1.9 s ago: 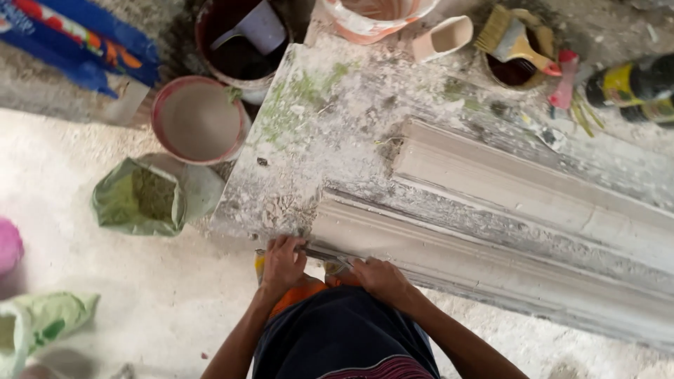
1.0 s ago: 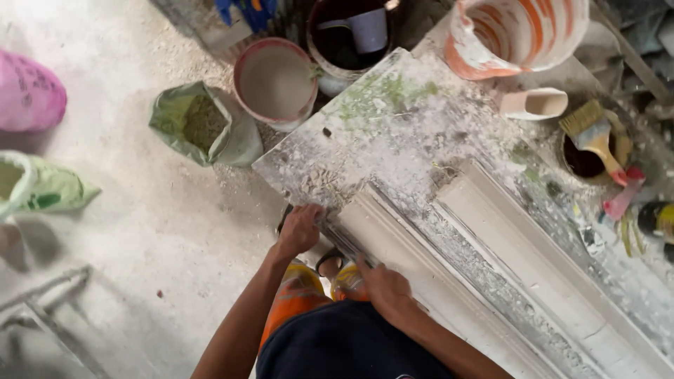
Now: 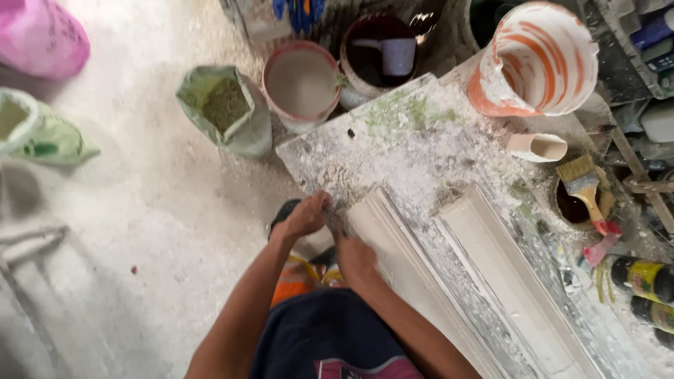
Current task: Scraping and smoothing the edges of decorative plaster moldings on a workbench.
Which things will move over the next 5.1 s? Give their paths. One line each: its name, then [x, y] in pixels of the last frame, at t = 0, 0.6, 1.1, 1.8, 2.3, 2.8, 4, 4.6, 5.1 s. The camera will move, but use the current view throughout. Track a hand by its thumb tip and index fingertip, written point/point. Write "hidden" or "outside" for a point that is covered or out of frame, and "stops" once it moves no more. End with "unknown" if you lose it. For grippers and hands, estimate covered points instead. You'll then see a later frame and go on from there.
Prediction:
red-handled metal scraping knife: [338, 225] [346, 227] [338, 210] [327, 221] [319, 229] [307, 223] [308, 221] [308, 220] [326, 215]
left hand: [320, 208]/[327, 198] [321, 218]/[331, 201] [327, 205]/[335, 195] [347, 192]/[348, 185] [351, 203]/[355, 203] [353, 199]/[361, 212] [356, 204]/[358, 207] [356, 210]/[348, 199] [353, 211]/[348, 204]
right hand: [349, 253]/[348, 245] [361, 243]/[366, 244] [340, 227]/[346, 221] [324, 216]/[318, 223] [331, 213]/[323, 217] [330, 211]/[323, 219] [332, 207]/[330, 215] [332, 208]/[325, 213] [337, 203]/[336, 209]

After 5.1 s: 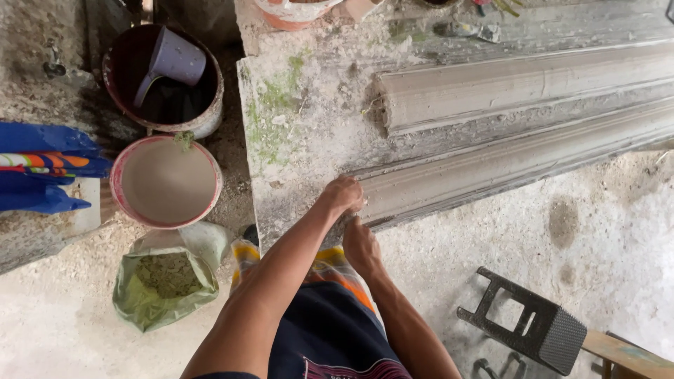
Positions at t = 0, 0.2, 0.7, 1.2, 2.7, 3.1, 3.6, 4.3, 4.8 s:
red-handled metal scraping knife: [356, 242] [356, 240] [353, 257] [349, 253] [348, 237] [351, 236] [356, 247] [353, 245] [359, 247]
left hand: [354, 207]/[347, 209] [352, 199]/[347, 205] [352, 209]/[343, 210] [359, 206]/[346, 207] [349, 211]/[340, 215] [344, 212]/[338, 214] [332, 236]/[346, 221] [326, 245]/[330, 224] [334, 245]/[333, 229]
right hand: [349, 228]/[352, 228] [351, 231]/[355, 227] [348, 261]/[352, 240] [344, 261]/[346, 245] [348, 234]/[350, 240] [349, 232]/[351, 238] [355, 234]/[355, 234] [351, 225]/[350, 234] [354, 223]/[353, 229]

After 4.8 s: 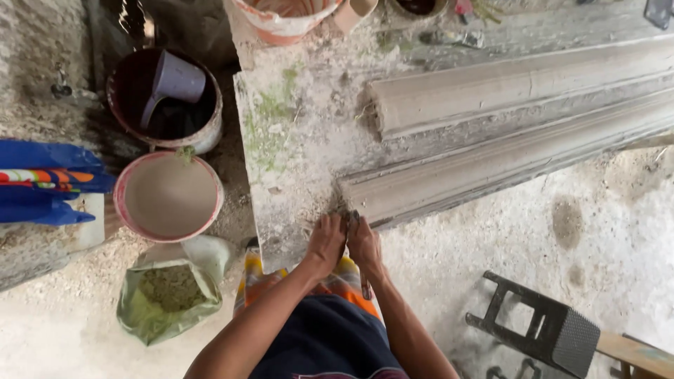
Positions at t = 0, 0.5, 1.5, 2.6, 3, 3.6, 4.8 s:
red-handled metal scraping knife: [359, 247] [353, 244] [355, 242] [363, 243] [372, 245] [366, 248] [353, 262]
left hand: [334, 247]/[333, 231] [333, 240]/[335, 228] [338, 214]/[337, 216] [340, 211]/[343, 212] [353, 223]/[351, 228] [339, 212]/[337, 202] [335, 216]/[335, 186]
right hand: [353, 223]/[353, 230] [342, 220]/[345, 227] [345, 215]/[351, 224] [346, 218]/[352, 220] [364, 214]/[365, 223] [344, 213]/[345, 224] [351, 267]/[351, 249]

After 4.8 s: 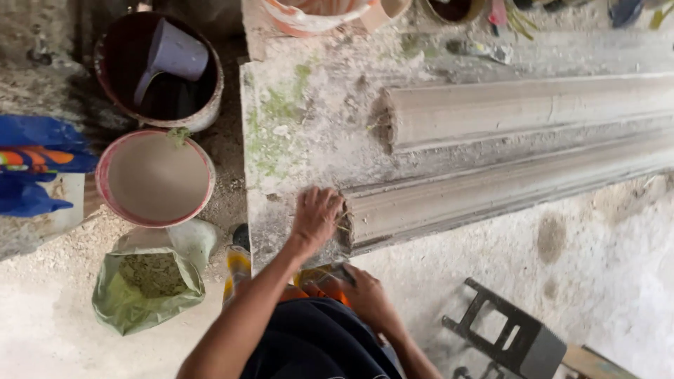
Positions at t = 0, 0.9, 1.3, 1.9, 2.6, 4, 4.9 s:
red-handled metal scraping knife: [350, 277] [345, 213] [333, 249] [319, 225] [362, 269] [356, 217] [369, 99]
left hand: [336, 226]/[340, 194] [338, 195]/[342, 191] [331, 198]/[336, 195] [326, 199]/[328, 187] [340, 222]/[346, 175] [245, 256]/[251, 240] [240, 147]/[239, 131]
right hand: [346, 282]/[348, 263] [331, 230]/[335, 218] [319, 263]/[330, 241] [309, 238]/[311, 223] [357, 285]/[357, 263] [363, 226]/[355, 207] [351, 112]/[333, 113]

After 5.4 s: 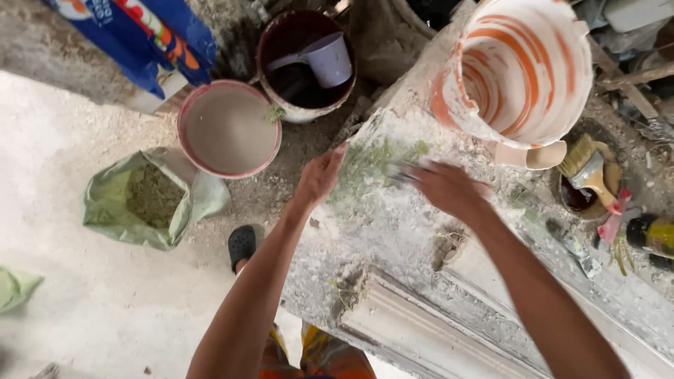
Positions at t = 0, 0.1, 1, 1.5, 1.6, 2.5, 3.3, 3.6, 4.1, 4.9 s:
red-handled metal scraping knife: [432, 179] [372, 180] [377, 215] [363, 246] [324, 253] [287, 307] [353, 366] [317, 342] [352, 345] [409, 365]
left hand: [338, 152]/[343, 148] [331, 154]/[341, 154] [301, 184]/[315, 187] [286, 204]/[300, 215] [282, 205]/[296, 222] [254, 242]/[265, 250] [280, 254]/[280, 236] [372, 296]/[378, 282] [403, 316]/[417, 300] [405, 328]/[423, 317]
right hand: [405, 183]/[398, 175] [360, 181]/[361, 180] [379, 224]/[367, 213] [342, 252]/[330, 246] [300, 259]/[289, 250] [276, 310]/[274, 285] [377, 353]/[367, 350] [348, 334]/[337, 326] [375, 344]/[377, 342] [429, 363]/[414, 358]

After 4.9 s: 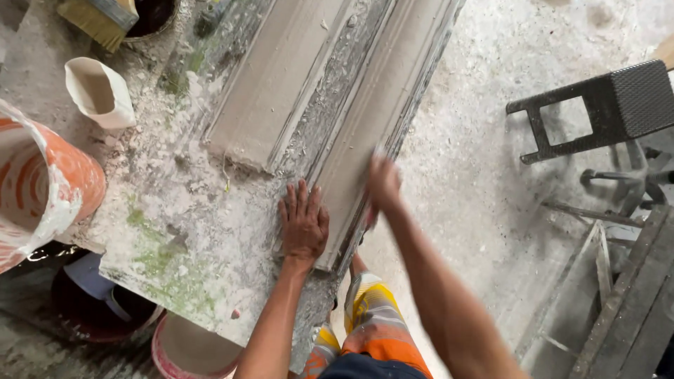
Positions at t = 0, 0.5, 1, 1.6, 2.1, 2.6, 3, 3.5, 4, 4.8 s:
red-handled metal scraping knife: [375, 184] [364, 210] [330, 275] [374, 192] [450, 15] [406, 107] [396, 138] outside [443, 44] [451, 22]
left hand: [323, 213]/[315, 189] [323, 212]/[315, 189] [322, 213]/[314, 192] [331, 205]/[320, 180] [348, 138]/[344, 117] [365, 142]/[360, 116] [370, 137]/[365, 112] [360, 148]/[355, 127] [426, 8]/outside outside
right hand: [370, 165]/[371, 175] [367, 189]/[359, 196] [333, 252]/[341, 242] [378, 154]/[377, 164] outside/[447, 12] [408, 82]/[409, 93] [401, 107]/[405, 112] outside outside/[448, 14] outside/[451, 3]

